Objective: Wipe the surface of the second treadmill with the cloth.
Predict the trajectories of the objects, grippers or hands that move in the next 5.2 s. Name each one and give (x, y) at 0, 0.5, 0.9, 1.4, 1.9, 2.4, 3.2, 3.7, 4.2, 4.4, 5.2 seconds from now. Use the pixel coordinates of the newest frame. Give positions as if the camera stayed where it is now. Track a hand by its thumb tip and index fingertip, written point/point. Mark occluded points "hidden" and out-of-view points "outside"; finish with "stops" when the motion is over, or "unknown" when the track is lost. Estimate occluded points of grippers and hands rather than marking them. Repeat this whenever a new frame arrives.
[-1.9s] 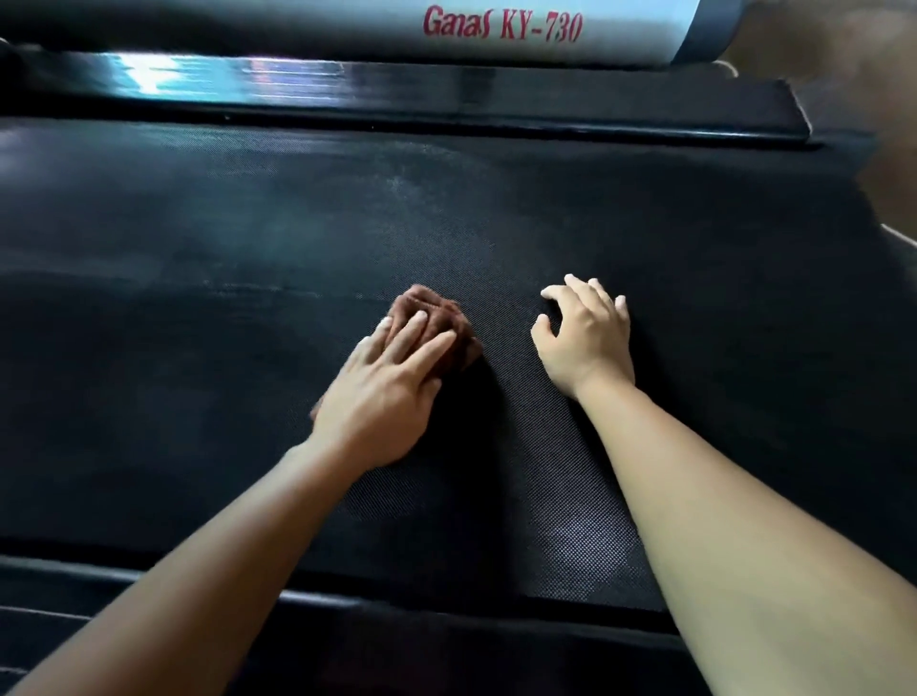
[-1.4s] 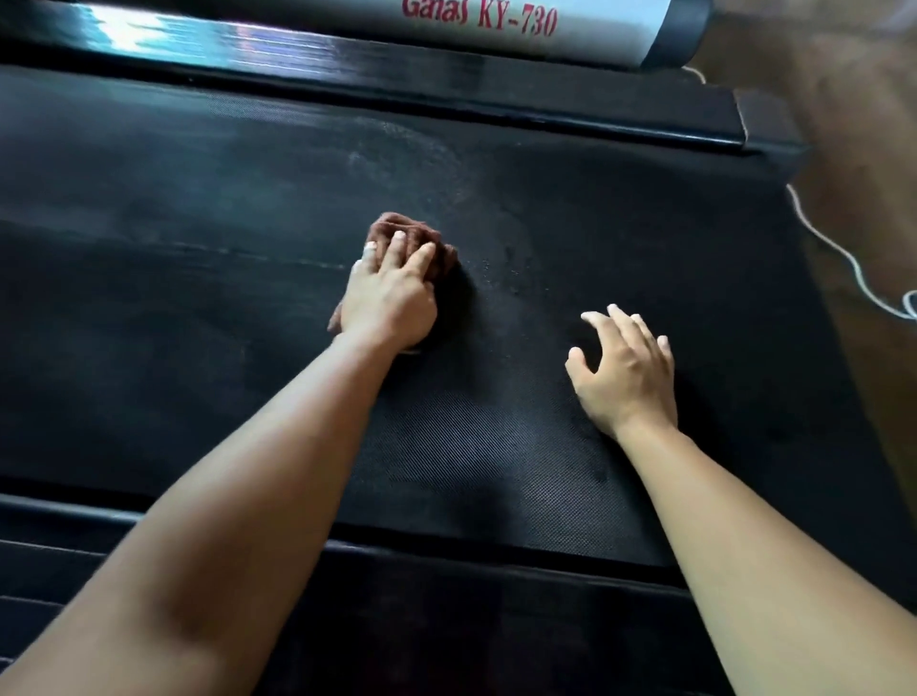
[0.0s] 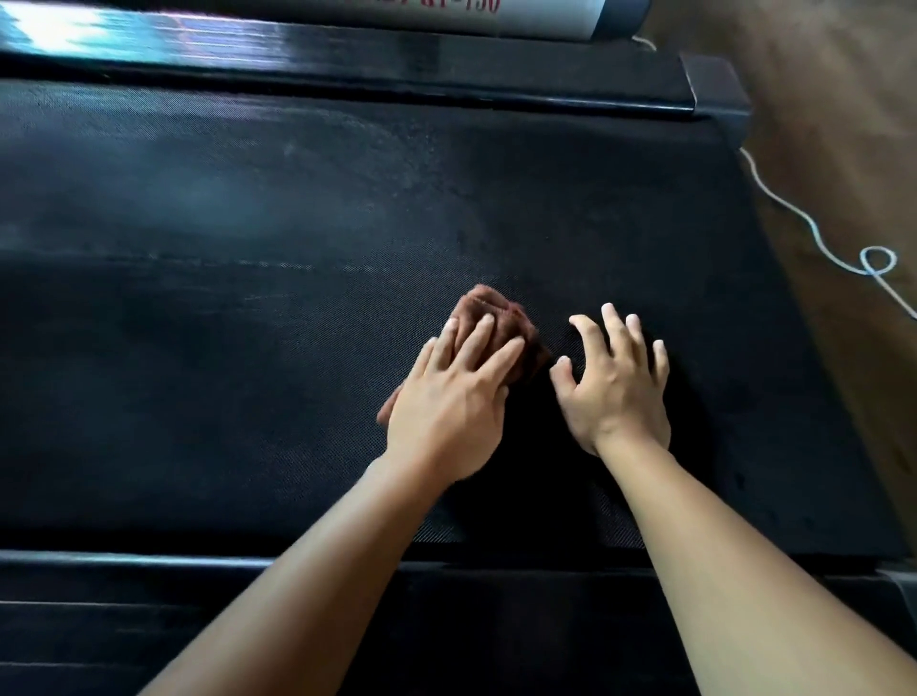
brown cloth: (487, 327) (375, 251) (480, 333) (357, 292) (379, 375) (424, 335) (441, 344) (676, 401) (466, 307) (556, 285) (546, 286)
left hand: (499, 388)/(513, 337) (400, 287)/(394, 240) (490, 393)/(506, 342) (384, 339)/(377, 282) (392, 455)/(396, 381) (451, 383)/(439, 322) (454, 397)/(461, 336) (678, 483)/(693, 430) (477, 355)/(484, 298) (572, 336)/(578, 286) (556, 331)/(566, 277)
right hand: (564, 362)/(577, 321) (562, 360)/(576, 321) (564, 361)/(576, 321) (563, 361)/(576, 322) (594, 423)/(609, 380) (676, 519)/(694, 459) (734, 543)/(759, 477) stops

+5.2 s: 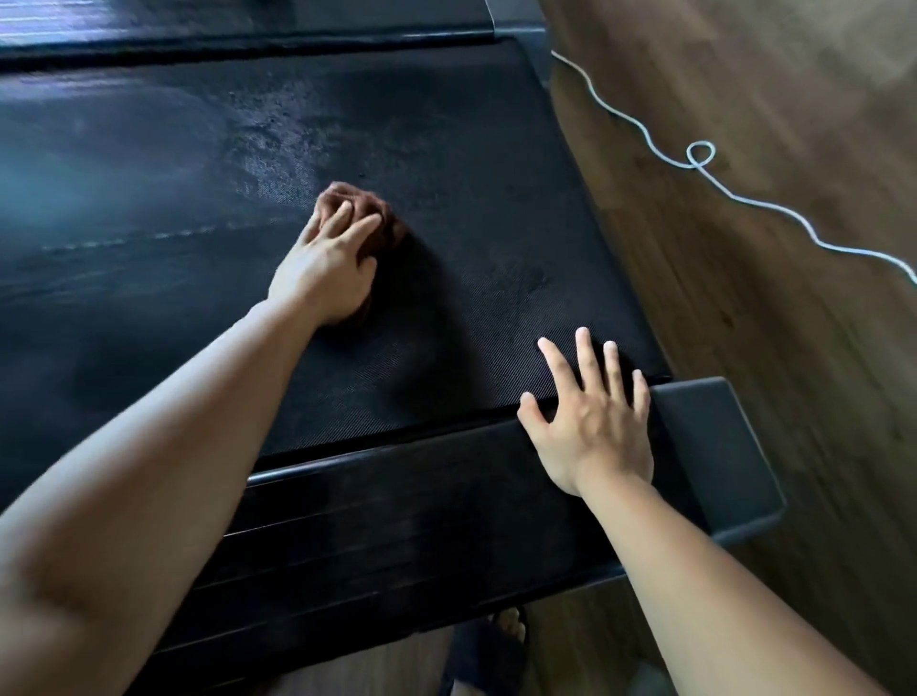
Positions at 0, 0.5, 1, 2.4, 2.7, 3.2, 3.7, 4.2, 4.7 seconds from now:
brown cloth: (351, 215) (490, 305) (425, 230) (495, 299) (471, 218) (604, 332) (569, 210) (602, 307) (637, 307)
left hand: (370, 255)/(371, 205) (472, 370)/(498, 333) (437, 275)/(447, 225) (489, 349)/(505, 312) (488, 257)/(493, 212) (599, 380)/(624, 350) (574, 243)/(588, 211) (578, 340)/(601, 324) (625, 345)/(648, 328)
right hand: (528, 395)/(549, 338) (529, 396)/(549, 339) (529, 395)/(549, 338) (640, 419)/(682, 371) stops

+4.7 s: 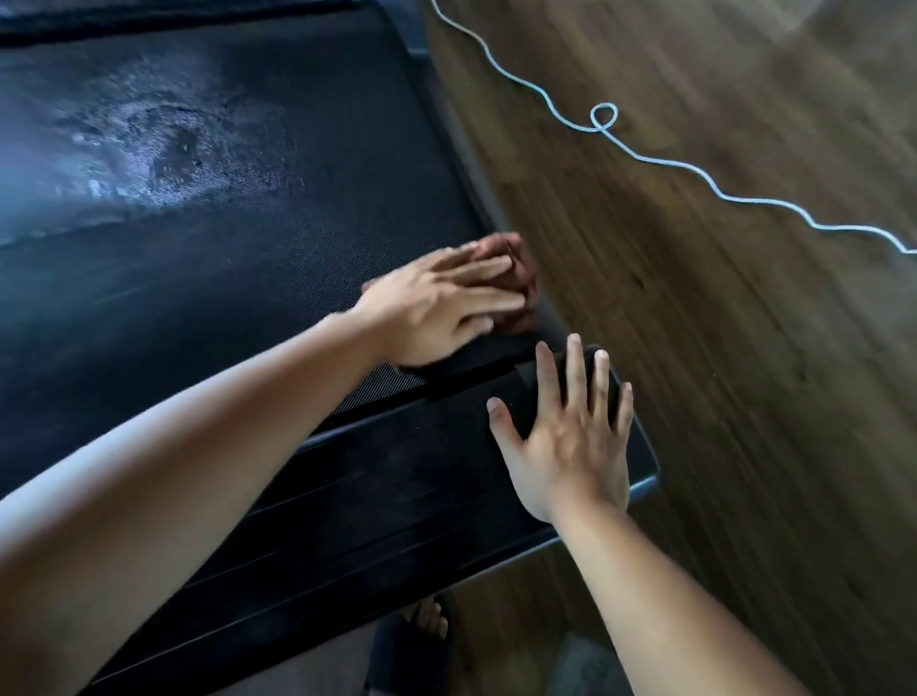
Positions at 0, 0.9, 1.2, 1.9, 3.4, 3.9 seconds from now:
brown cloth: (499, 280) (445, 336) (321, 330) (345, 311) (182, 206) outside
left hand: (488, 322)/(515, 301) (420, 387)/(458, 362) (300, 377)/(332, 344) (345, 370)/(366, 329) (197, 256)/(217, 216) (25, 158)/(2, 114)
right hand: (499, 399)/(546, 343) (497, 401)/(546, 345) (500, 401)/(547, 344) (499, 401)/(545, 345) (292, 210)/(310, 174) (285, 209)/(303, 169)

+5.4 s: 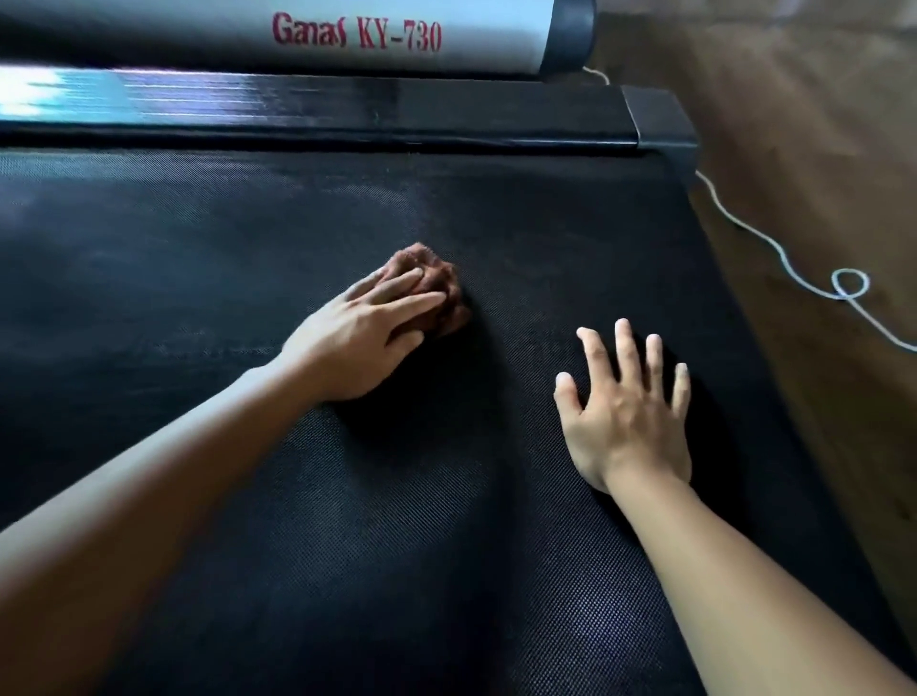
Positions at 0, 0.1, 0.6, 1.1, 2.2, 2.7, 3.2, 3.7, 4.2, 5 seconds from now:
brown cloth: (423, 284) (376, 283) (389, 271) (220, 236) hidden (449, 199) (315, 177) (408, 242) (410, 199) (463, 207)
left hand: (419, 334)/(436, 289) (376, 335)/(391, 291) (391, 318)/(404, 275) (239, 278)/(239, 230) unknown
right hand: (566, 375)/(587, 328) (566, 375)/(587, 328) (563, 374)/(585, 332) (490, 330)/(509, 289) (487, 329)/(508, 285) (487, 328)/(510, 284) (487, 329)/(508, 285) (488, 329)/(509, 285) (488, 328)/(509, 284) (607, 327)/(616, 296)

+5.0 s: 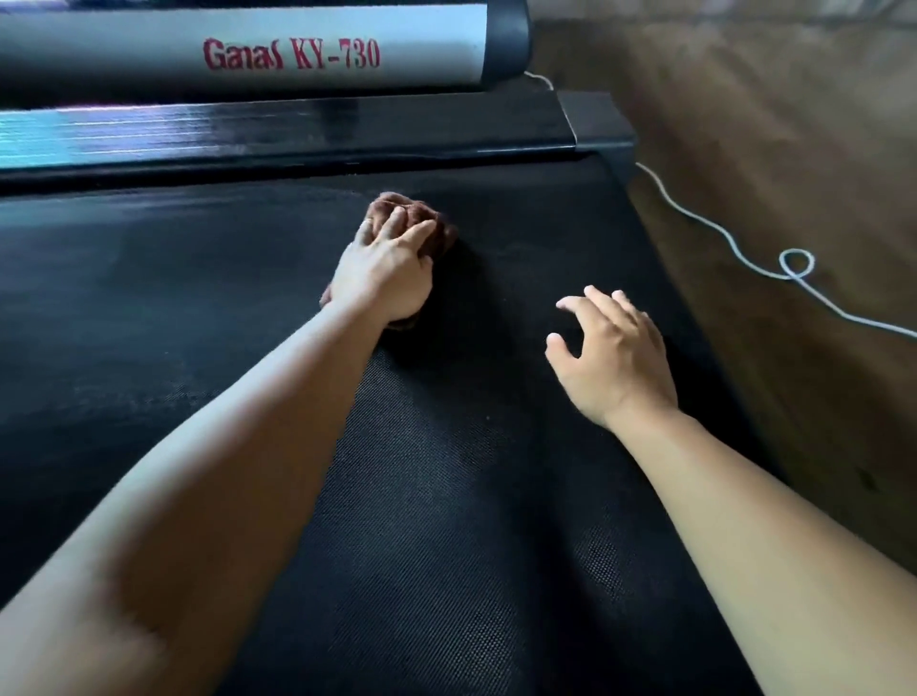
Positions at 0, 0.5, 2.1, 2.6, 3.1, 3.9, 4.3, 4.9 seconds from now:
brown cloth: (403, 225) (543, 338) (514, 182) (372, 204) (518, 171) (552, 169) (629, 195) (592, 187)
left hand: (427, 254)/(429, 217) (536, 394)/(557, 353) (538, 215)/(553, 190) (382, 238)/(391, 199) (554, 193)/(561, 179) (569, 191)/(577, 171) (622, 220)/(657, 202) (586, 218)/(612, 191)
right hand: (555, 335)/(562, 303) (618, 348)/(629, 309) stops

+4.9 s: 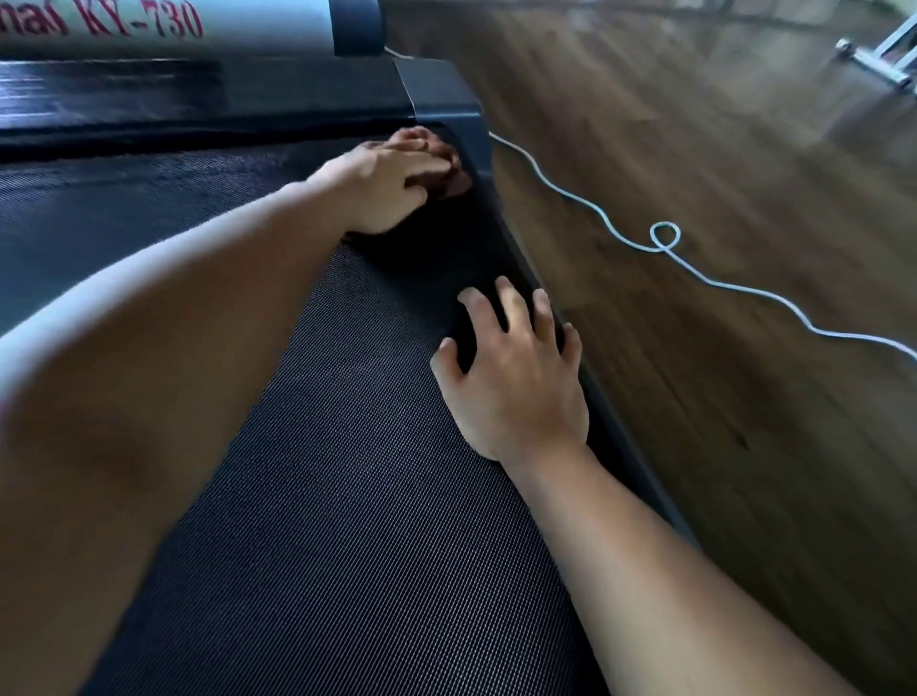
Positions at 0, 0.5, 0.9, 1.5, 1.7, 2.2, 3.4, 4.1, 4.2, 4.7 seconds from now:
brown cloth: (424, 158) (462, 194) (500, 280) (571, 481) (593, 553) outside (392, 598) outside outside hidden
left hand: (421, 195)/(450, 163) (453, 235)/(492, 203) (476, 330)/(525, 292) (562, 556)/(622, 499) (583, 642)/(645, 573) outside/(600, 622) outside outside outside unknown
right hand: (447, 345)/(468, 296) (452, 343)/(469, 301) (552, 444)/(559, 401) outside/(683, 624) outside/(696, 662) outside (353, 680)/(375, 563) outside outside unknown

